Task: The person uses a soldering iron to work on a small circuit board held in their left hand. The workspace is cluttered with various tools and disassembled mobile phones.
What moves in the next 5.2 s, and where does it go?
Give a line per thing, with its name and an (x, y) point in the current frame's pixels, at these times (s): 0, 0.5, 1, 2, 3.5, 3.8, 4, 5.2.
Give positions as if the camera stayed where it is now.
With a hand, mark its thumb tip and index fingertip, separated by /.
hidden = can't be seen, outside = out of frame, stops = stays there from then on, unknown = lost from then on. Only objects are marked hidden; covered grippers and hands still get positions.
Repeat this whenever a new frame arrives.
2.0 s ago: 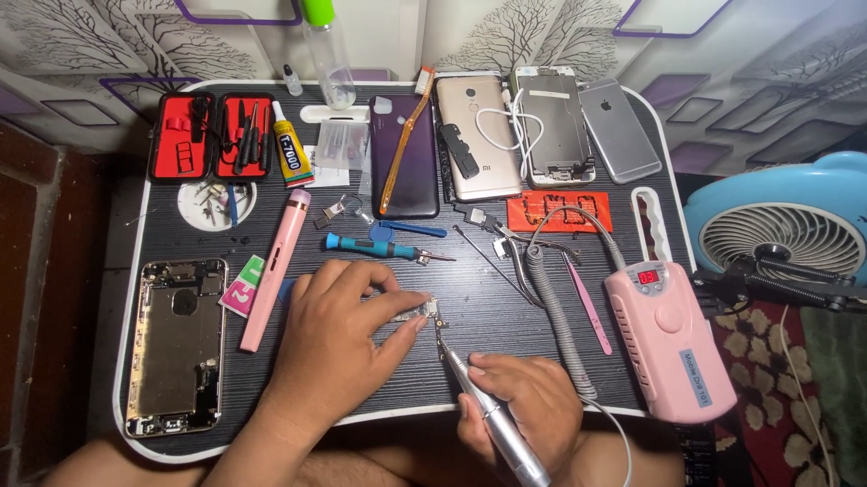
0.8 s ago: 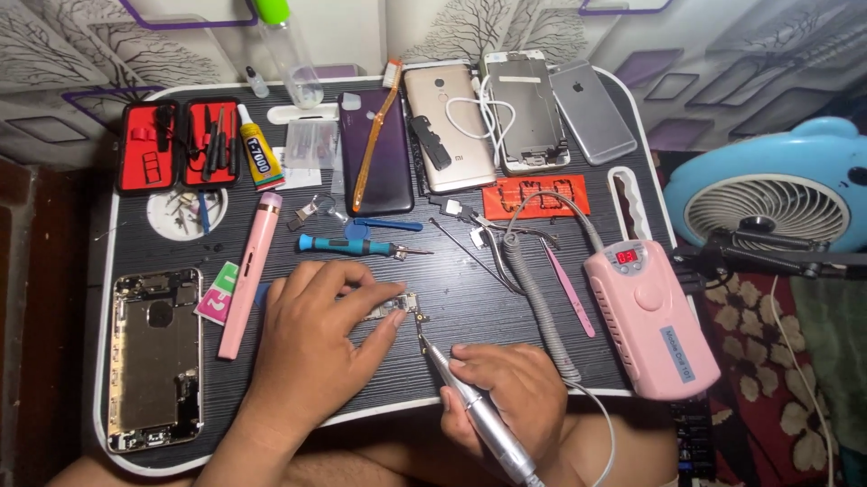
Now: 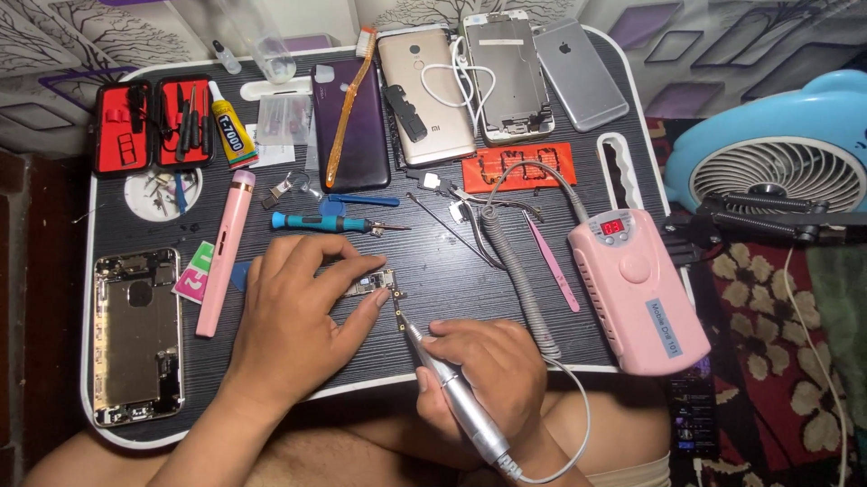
silver pen-shaped rotary tool handpiece: (454, 391) (473, 394) (449, 390) stops
right hand: (424, 368)/(430, 348) (424, 356)/(433, 335) (412, 354)/(425, 346) stops

